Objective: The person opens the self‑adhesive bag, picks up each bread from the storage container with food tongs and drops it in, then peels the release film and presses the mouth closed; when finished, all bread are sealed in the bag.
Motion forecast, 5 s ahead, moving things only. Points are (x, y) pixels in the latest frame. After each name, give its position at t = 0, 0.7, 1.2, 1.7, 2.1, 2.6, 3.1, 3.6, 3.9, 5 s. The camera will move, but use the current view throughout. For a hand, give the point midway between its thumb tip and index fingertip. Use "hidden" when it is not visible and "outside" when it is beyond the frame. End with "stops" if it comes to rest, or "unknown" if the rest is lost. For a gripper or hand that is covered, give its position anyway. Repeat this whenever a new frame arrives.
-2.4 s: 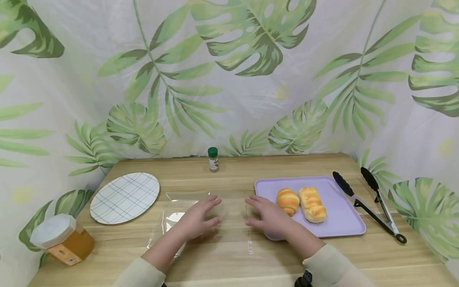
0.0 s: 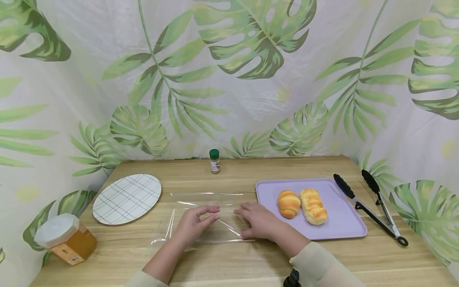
black and steel food tongs: (370, 207) (370, 207) (369, 205) (370, 205) (370, 205) (365, 211) (351, 234) (345, 238) (350, 236) (333, 225)
long rectangular bread: (313, 206) (313, 206) (313, 206) (313, 206) (313, 206) (313, 206) (313, 206) (313, 206) (314, 203) (287, 196)
right hand: (228, 222) (285, 198) (361, 198) (364, 202) (365, 204) (360, 212) (347, 236) (341, 241) (345, 240) (333, 230)

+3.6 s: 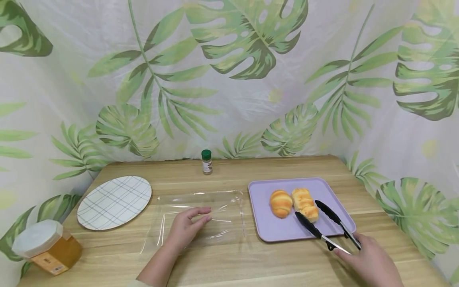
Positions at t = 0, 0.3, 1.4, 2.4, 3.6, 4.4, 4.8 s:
black and steel food tongs: (337, 236) (341, 234) (325, 223) (267, 221) (249, 223) (249, 221) (263, 217)
long rectangular bread: (305, 205) (307, 202) (280, 196) (223, 221) (208, 230) (208, 233) (208, 233)
right hand: (333, 239) (336, 237) (325, 228) (267, 220) (250, 221) (250, 218) (264, 214)

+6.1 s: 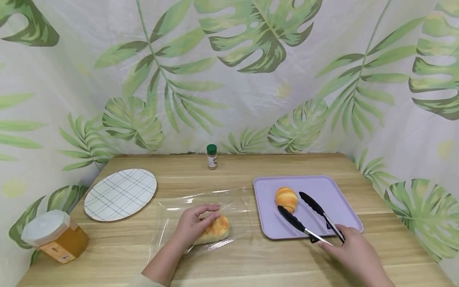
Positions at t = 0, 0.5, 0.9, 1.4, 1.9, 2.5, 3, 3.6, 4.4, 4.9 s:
black and steel food tongs: (319, 226) (312, 228) (318, 226) (320, 224) (308, 220) (280, 215) (263, 212) (253, 208) (251, 208) (283, 203)
round striped croissant bread: (286, 200) (286, 200) (290, 199) (290, 196) (267, 200) (238, 206) (224, 206) (214, 204) stops
right hand: (316, 232) (310, 234) (315, 234) (319, 232) (310, 223) (281, 213) (265, 211) (254, 206) (251, 207) (285, 204)

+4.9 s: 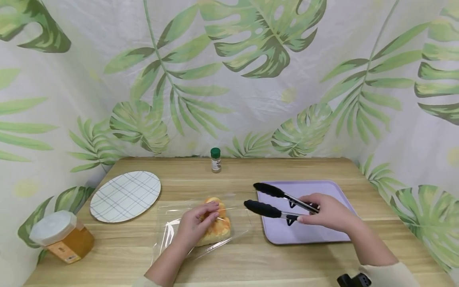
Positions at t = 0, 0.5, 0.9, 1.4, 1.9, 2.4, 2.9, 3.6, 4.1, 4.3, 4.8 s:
black and steel food tongs: (287, 206) (346, 203) (378, 202) (376, 205) (374, 205) (375, 211) stops
right hand: (288, 208) (343, 208) (372, 207) (369, 210) (371, 208) (343, 200) (259, 227) (237, 222) stops

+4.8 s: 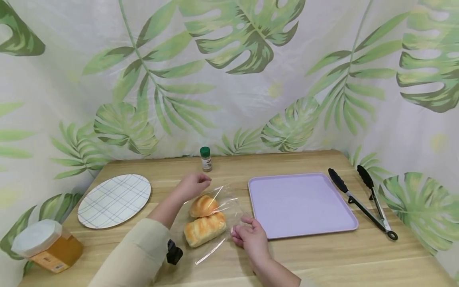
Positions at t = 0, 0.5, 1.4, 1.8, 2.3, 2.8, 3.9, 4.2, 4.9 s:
clear self-adhesive plastic bag: (198, 226) (200, 226) (219, 201) (222, 186) (219, 192) (220, 206) (222, 210) stops
long rectangular bread: (205, 229) (206, 229) (227, 197) (233, 181) (227, 198) (227, 202) (229, 210) (230, 211) (230, 216)
round striped croissant bread: (204, 207) (204, 207) (208, 201) (213, 189) (209, 209) (213, 218) (218, 228) stops
left hand: (203, 181) (209, 190) (180, 170) (183, 159) (186, 171) (177, 183) (181, 186) (184, 185) (187, 188)
right hand: (230, 221) (230, 220) (246, 177) (248, 157) (245, 166) (253, 175) (253, 167) (206, 179) (183, 184)

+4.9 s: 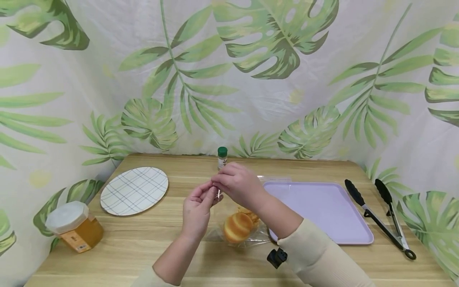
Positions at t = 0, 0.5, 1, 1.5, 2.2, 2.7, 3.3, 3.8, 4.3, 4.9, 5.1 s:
thin clear release film strip: hidden hidden (248, 179) (257, 176) (269, 171) (289, 171) (318, 173) hidden hidden hidden hidden
right hand: (206, 181) (207, 180) (215, 173) (230, 171) (280, 164) (313, 165) (351, 170) (377, 175) (412, 213) (334, 263) (324, 269)

